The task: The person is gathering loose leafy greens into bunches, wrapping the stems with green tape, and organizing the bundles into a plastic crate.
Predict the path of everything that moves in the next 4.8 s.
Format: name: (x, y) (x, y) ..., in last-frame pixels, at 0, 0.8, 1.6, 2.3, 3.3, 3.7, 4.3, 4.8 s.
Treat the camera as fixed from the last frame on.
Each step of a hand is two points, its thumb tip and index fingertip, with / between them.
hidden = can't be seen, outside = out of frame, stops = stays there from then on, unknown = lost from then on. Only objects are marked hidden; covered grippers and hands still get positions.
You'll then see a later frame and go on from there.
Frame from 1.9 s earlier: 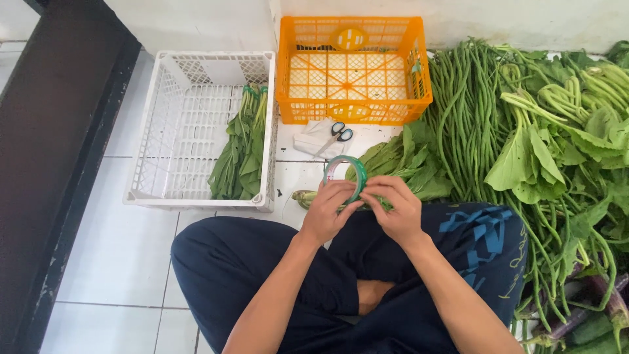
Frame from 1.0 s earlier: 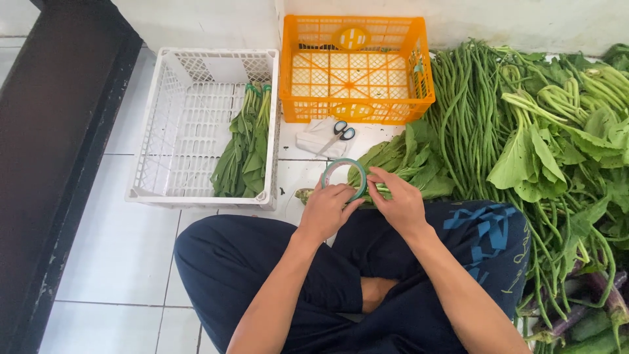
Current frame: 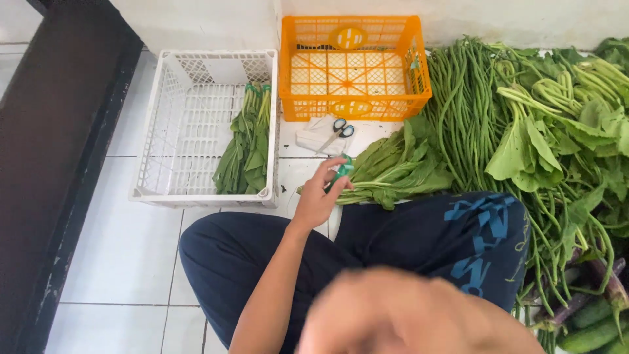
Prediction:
green tape roll: (341, 174) (340, 178) (348, 180) (356, 192) (360, 199) (354, 204) stops
left hand: (344, 180)/(346, 162) (344, 181)/(346, 163) (354, 185)/(355, 168) (362, 203)/(359, 175) (367, 212)/(361, 177) (363, 206)/(364, 182) stops
right hand: (357, 287)/(325, 273) (363, 183)/(354, 160) (364, 167)/(358, 167) (366, 171)/(363, 174) (375, 160)/(373, 166) (380, 157)/(377, 162) (375, 154)/(373, 159) (379, 147)/(375, 150)

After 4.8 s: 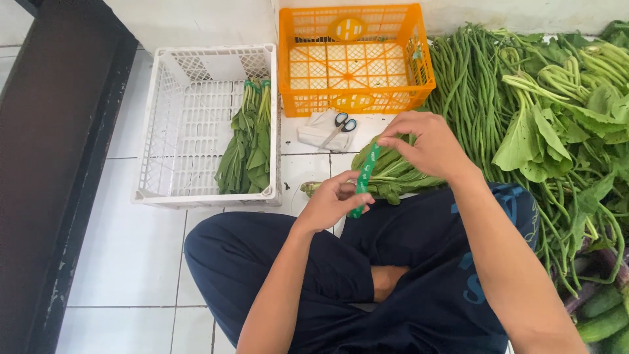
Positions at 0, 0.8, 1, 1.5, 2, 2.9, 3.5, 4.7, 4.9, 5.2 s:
green tape roll: (358, 200) (347, 199) (343, 197) (331, 190) (329, 177) (340, 183) (341, 183) (338, 179) (340, 183) (342, 187)
black and blue scissors: (340, 127) (340, 127) (340, 127) (340, 127) (344, 130) (399, 172) (390, 173) (350, 128) stops
left hand: (366, 198)/(370, 178) (355, 189)/(360, 179) (351, 187)/(356, 176) (339, 178)/(342, 170) (335, 172)/(337, 161) (348, 187)/(347, 162) (349, 188)/(349, 162) (348, 188)/(346, 160) (350, 192)/(349, 164) (351, 197)/(351, 170)
right hand: (384, 140)/(380, 143) (377, 127)/(373, 131) (372, 122)/(368, 124) (347, 110)/(341, 112) (356, 128)/(349, 123) (421, 178)/(414, 176) (404, 179)/(405, 174) (340, 143)/(332, 138) (339, 161)/(327, 152) (344, 157)/(333, 145)

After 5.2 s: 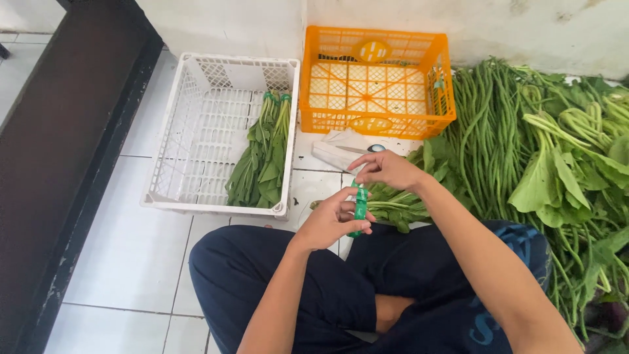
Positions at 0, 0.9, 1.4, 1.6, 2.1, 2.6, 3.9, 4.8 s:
green tape roll: (359, 213) (322, 160) (310, 159) stops
large bunch of leafy greens: (398, 201) (398, 201) (401, 194) (399, 195) (401, 192) (369, 195) (379, 200) (382, 201)
strip of green tape: (359, 186) (385, 152) (344, 163) (336, 168) (352, 152) hidden (328, 176) (326, 174)
left hand: (367, 225)/(369, 197) (328, 188)/(334, 175) (332, 213)/(333, 204) (336, 213)/(339, 204) (373, 206)/(337, 176) (340, 183)/(333, 178) (324, 181)/(312, 171) (326, 176)/(315, 172)
right hand: (362, 181)/(351, 168) (398, 167)/(402, 151) (349, 223)/(348, 182) (340, 230)/(343, 193) (352, 201)/(356, 183) (342, 216)/(349, 179) (321, 184)/(347, 164) (317, 184)/(341, 164)

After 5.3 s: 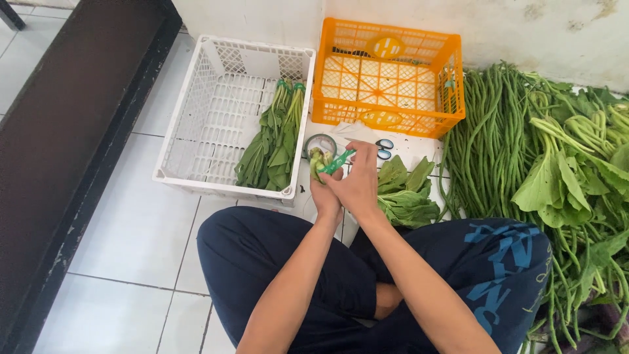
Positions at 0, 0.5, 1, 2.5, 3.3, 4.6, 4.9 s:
large bunch of leafy greens: (386, 195) (387, 193) (370, 196) (386, 220) (387, 220) (337, 210) (325, 211)
strip of green tape: (337, 162) (337, 160) (336, 160) (352, 185) (347, 190) (292, 151) (276, 144)
left hand: (341, 166)/(328, 162) (341, 167)/(328, 164) (339, 165)/(328, 161) (364, 204)/(345, 143) (364, 203)/(367, 151) (316, 161)/(303, 139) (296, 150)/(291, 138)
right hand: (322, 175)/(348, 149) (321, 173)/(345, 142) (344, 155)/(356, 138) (361, 169)/(358, 163) (341, 173)/(348, 166) (331, 214)/(318, 196) (318, 221)/(304, 202)

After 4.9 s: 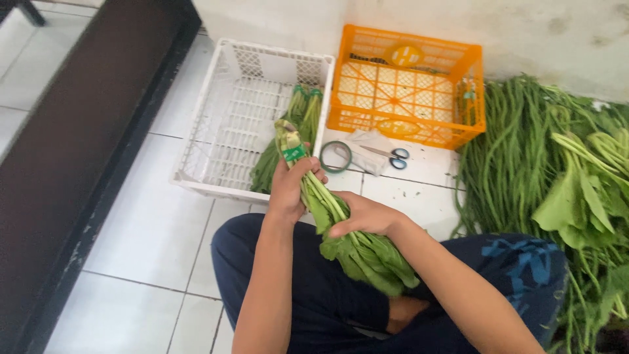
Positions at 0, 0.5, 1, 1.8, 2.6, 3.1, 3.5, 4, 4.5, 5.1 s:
large bunch of leafy greens: (340, 222) (291, 179) (223, 139) (254, 153) (264, 154) (274, 151) (263, 147) (264, 150) (265, 147) (263, 151)
strip of green tape: (294, 153) (248, 72) (276, 73) (279, 88) (282, 95) stops
left hand: (314, 161)/(309, 148) (243, 158)/(245, 130) (211, 128)/(195, 108) (255, 174)/(234, 145) (261, 132)/(251, 128) (274, 135)/(263, 135) (250, 182)/(235, 149) (254, 181)/(233, 176) (272, 191)/(253, 183) (258, 117)/(248, 115)
right hand: (332, 231)/(318, 212) (267, 151)/(274, 150) (236, 83)/(245, 103) (246, 111)/(276, 122) (294, 160)/(316, 130) (302, 156)/(314, 126) stops

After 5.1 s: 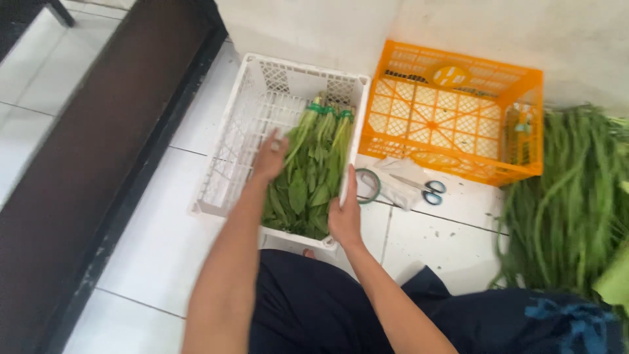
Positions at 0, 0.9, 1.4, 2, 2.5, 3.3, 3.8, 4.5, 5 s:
small bunch of broad-leaved greens: hidden outside outside outside outside outside (455, 305) (454, 286) (427, 251)
single leafy green stalk: hidden hidden hidden hidden hidden hidden hidden (522, 260) (477, 231)
left hand: (290, 135)/(279, 130) (376, 231)/(378, 215) (399, 298)/(393, 284) (377, 293)/(382, 275) (382, 293)/(384, 275) (431, 257)/(442, 250) (426, 217)/(433, 210) (437, 206)/(426, 184) (409, 192)/(407, 192)
right hand: (340, 196)/(353, 158) (373, 220)/(378, 203) (620, 239)/outside outside outside outside (444, 241)/(448, 225) (533, 231)/(522, 215) (470, 220)/(469, 203)

